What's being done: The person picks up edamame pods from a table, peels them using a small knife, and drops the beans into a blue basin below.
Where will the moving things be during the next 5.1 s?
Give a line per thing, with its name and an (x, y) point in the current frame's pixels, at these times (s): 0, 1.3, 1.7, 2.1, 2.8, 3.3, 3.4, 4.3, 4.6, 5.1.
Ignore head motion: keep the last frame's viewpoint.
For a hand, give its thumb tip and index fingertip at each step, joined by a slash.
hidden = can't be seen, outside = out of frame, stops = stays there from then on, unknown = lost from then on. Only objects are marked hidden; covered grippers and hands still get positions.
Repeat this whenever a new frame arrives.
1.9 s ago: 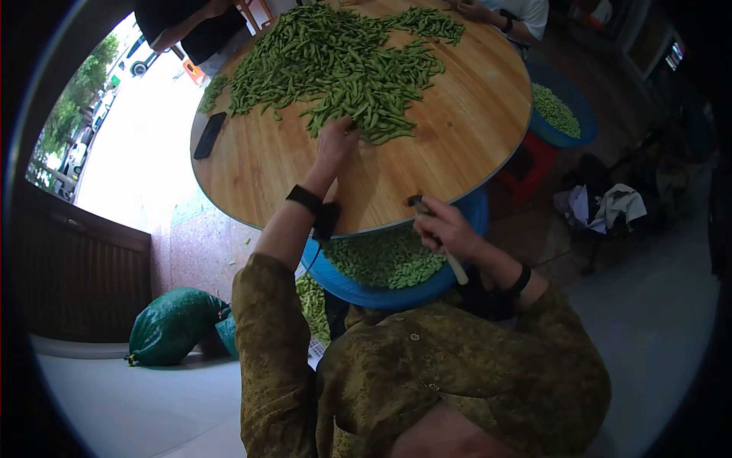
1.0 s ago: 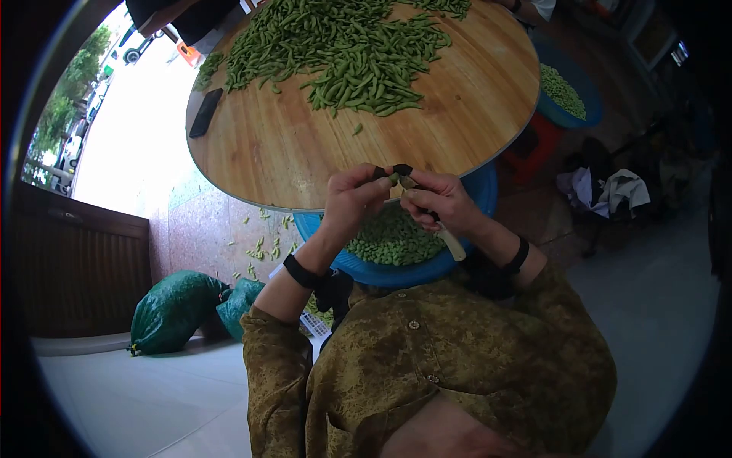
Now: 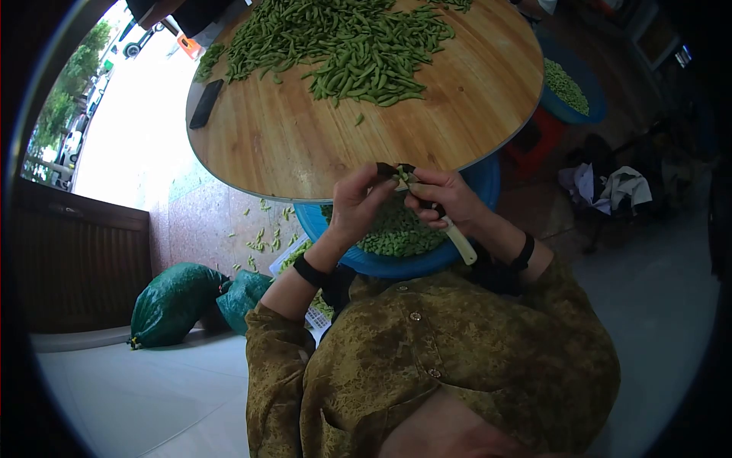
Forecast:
small knife with cream handle: (448, 227) hidden (462, 229) (456, 230) (437, 217) (443, 217) (444, 216) (458, 222) (461, 213) (454, 218)
green edamame pod: (403, 176) (401, 198) hidden hidden hidden hidden hidden hidden hidden hidden
green edamame pod: (359, 119) (359, 119) (359, 119) (359, 119) (397, 163) (401, 177) (401, 178) (396, 184) hidden hidden
left hand: (391, 185)/(392, 174) (393, 192)/(395, 192) (343, 214)/(340, 212) (353, 119)/(346, 116) (396, 161)/(397, 160) (394, 172)/(395, 179) (395, 174)/(397, 181) (387, 189)/(389, 185) (306, 208)/(304, 201) (337, 101)/(339, 94)
right hand: (416, 187)/(402, 185) (411, 212)/(398, 196) (417, 200)/(416, 196) (409, 203)/(407, 201) (414, 178)/(400, 166) (415, 184)/(394, 173) (416, 185)/(393, 172) (421, 191)/(408, 175) (434, 179)/(421, 169) (425, 187)/(411, 176)

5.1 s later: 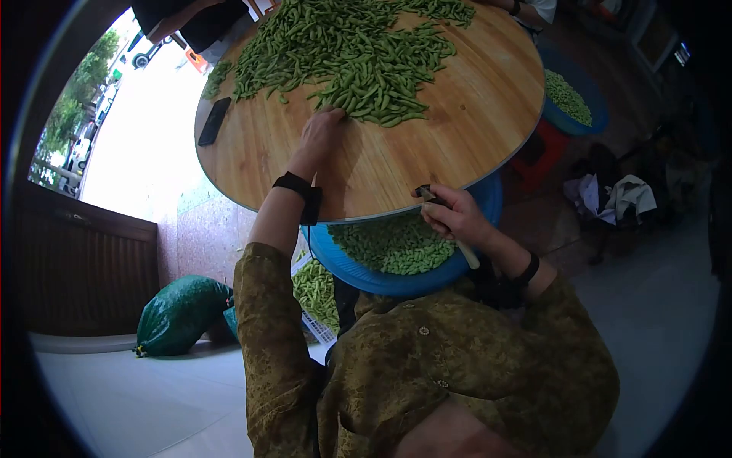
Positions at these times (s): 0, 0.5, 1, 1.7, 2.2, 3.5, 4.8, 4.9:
small knife with cream handle: (455, 238) (442, 225) (435, 236) (456, 242) (470, 246) (460, 263) (457, 252) (458, 252)
green edamame pod: hidden (378, 151) (396, 184) (402, 225) hidden hidden hidden hidden
left hand: (342, 122)/(343, 115) (373, 155)/(369, 154) (389, 187)/(395, 188) (394, 203)/(397, 210) (307, 254)/(318, 245) (319, 257)/(328, 243) (328, 152)/(328, 147) (344, 116)/(343, 113)
right hand: (426, 208)/(413, 197) (419, 185)/(406, 173) (409, 201)/(393, 180) (413, 229)/(400, 212) (439, 215)/(435, 210) (430, 242)/(430, 243) (437, 222)/(425, 218) (436, 223)/(424, 218)

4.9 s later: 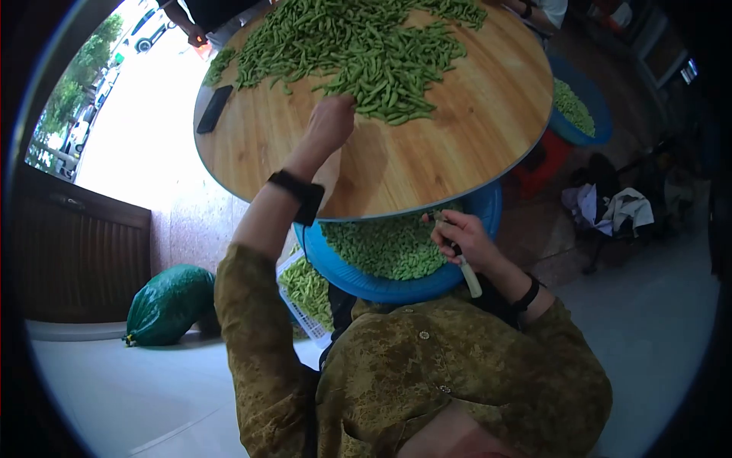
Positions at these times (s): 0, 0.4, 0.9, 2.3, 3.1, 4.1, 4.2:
small knife with cream handle: (460, 258) (464, 251) (447, 237) (446, 253) (415, 210) (453, 236) (451, 231)
green edamame pod: hidden (366, 116) (404, 179) (407, 196) (410, 222) hidden hidden
green edamame pod: hidden hidden (371, 143) (371, 143) (371, 143) (377, 146) (388, 152)
left hand: (351, 111)/(349, 108) (361, 122)/(355, 119) (396, 186)/(400, 193) (401, 206)/(395, 214) (406, 233)/(404, 233) (371, 145)/(376, 139) (383, 155)/(384, 153)
right hand: (439, 226)/(427, 221) (445, 220)/(432, 211) (427, 195)/(412, 195) (425, 212)/(412, 207) (415, 221)/(423, 208) (432, 199)/(419, 191) (433, 191)/(418, 177)

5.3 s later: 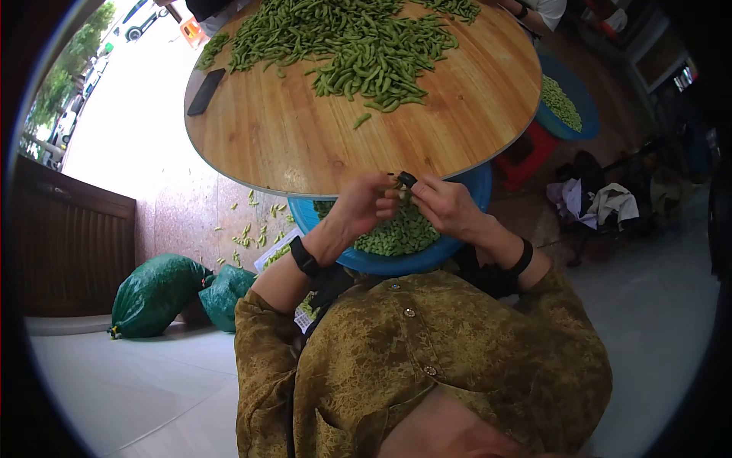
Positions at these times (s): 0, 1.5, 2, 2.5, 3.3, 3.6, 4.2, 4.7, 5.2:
small knife with cream handle: hidden (443, 228) (441, 232) (446, 230) (452, 227) (453, 213) (439, 219) (445, 218) (448, 229)
green edamame pod: (361, 120) (361, 120) (361, 120) (361, 120) (361, 120) (376, 118) (406, 161) (406, 168) (408, 180)
left hand: (391, 178)/(394, 178) (397, 184)/(402, 184) (393, 188)/(400, 183) (395, 195)/(397, 197) (360, 124)/(357, 118) (374, 122)/(371, 120) (398, 163)/(398, 167) (398, 165)/(405, 162) (403, 189)/(395, 178)
right hand: (416, 196)/(412, 186) (418, 195)/(399, 179) (416, 200)/(397, 185) (417, 210)/(410, 199) (422, 195)/(416, 195) (435, 177)/(422, 173) (421, 181)/(402, 168) (424, 181)/(410, 179) (425, 187)/(409, 184)

